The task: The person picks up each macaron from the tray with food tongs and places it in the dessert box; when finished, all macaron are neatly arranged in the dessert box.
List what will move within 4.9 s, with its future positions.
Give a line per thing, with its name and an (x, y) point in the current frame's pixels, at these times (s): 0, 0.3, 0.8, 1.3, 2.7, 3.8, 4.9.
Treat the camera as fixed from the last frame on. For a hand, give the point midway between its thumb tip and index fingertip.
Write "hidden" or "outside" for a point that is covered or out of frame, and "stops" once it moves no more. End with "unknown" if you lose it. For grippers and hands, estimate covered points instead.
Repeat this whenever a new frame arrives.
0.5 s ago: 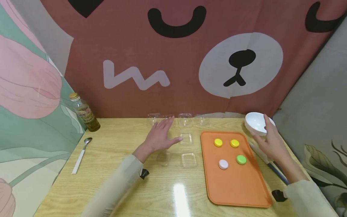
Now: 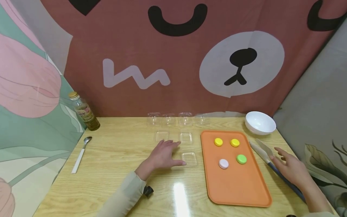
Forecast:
blue-handled food tongs: (274, 165) (275, 165) (276, 165) (278, 164) (257, 156) (247, 155) (244, 156)
right hand: (275, 152) (275, 161) (276, 165) (281, 163) (255, 155) (244, 155) (240, 156)

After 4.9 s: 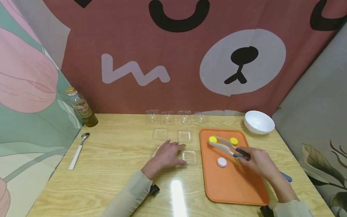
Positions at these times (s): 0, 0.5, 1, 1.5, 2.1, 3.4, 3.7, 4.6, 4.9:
blue-handled food tongs: (242, 156) (236, 159) (228, 161) (224, 162) (223, 162) (253, 154) (262, 155) (263, 157) (262, 158)
yellow macaron: (213, 140) (205, 145) (197, 150) (192, 152) (191, 155) stops
left hand: (188, 155) (188, 155) (188, 155) (188, 155) (188, 155) (184, 137) (183, 131) (185, 132) (185, 133)
right hand: (239, 155) (233, 158) (225, 162) (220, 163) (219, 163) (250, 152) (259, 155) (261, 158) (260, 158)

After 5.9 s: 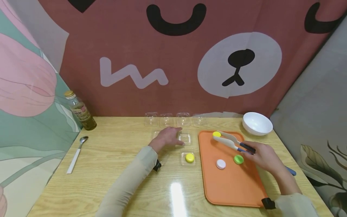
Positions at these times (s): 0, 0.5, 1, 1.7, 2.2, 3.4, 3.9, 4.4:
blue-handled food tongs: (247, 149) (234, 146) (223, 142) (216, 141) (214, 141) (220, 142) (228, 144) (242, 153)
yellow macaron: (217, 134) (204, 132) (194, 132) (187, 134) (186, 134) (187, 137) stops
left hand: (185, 136) (185, 136) (185, 136) (184, 137) (184, 137) (184, 137) (183, 135) (169, 129)
right hand: (244, 149) (231, 145) (220, 142) (212, 141) (210, 141) (216, 142) (225, 144) (237, 153)

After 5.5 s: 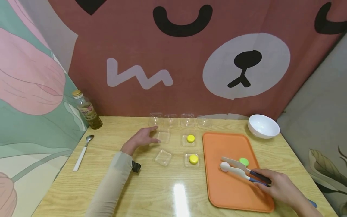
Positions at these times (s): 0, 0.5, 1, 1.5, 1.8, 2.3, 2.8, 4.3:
blue-handled food tongs: (259, 178) (259, 179) (256, 176) (250, 165) (243, 155) (229, 140) (213, 134) (192, 136)
pale pink macaron: (224, 166) (225, 166) (223, 163) (218, 152) (213, 142) (202, 128) (187, 125) (167, 133)
right hand: (255, 180) (253, 180) (251, 176) (246, 164) (239, 154) (226, 139) (210, 133) (187, 136)

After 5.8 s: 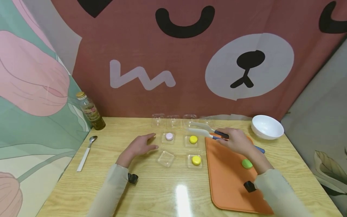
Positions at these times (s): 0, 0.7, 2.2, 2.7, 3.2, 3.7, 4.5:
blue-handled food tongs: (221, 136) (250, 152) (278, 183) stops
left hand: (158, 140) (159, 149) (165, 154) stops
right hand: (218, 136) (246, 151) (275, 181) (277, 180) (277, 180) (277, 182) (275, 179)

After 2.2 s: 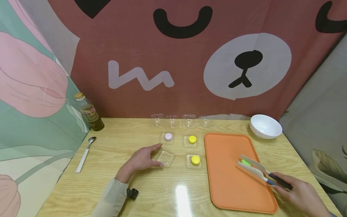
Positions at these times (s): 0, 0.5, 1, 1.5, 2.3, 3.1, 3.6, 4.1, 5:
blue-handled food tongs: (277, 181) (279, 181) (279, 181) (278, 182) (277, 180) (254, 163) (228, 154) (208, 155) (199, 156)
green macaron: (246, 163) (247, 162) (247, 161) (247, 161) (245, 159) (222, 146) (197, 143) (177, 149) (170, 153)
right hand: (274, 180) (275, 179) (276, 179) (275, 181) (273, 178) (251, 162) (223, 153) (203, 155) (194, 157)

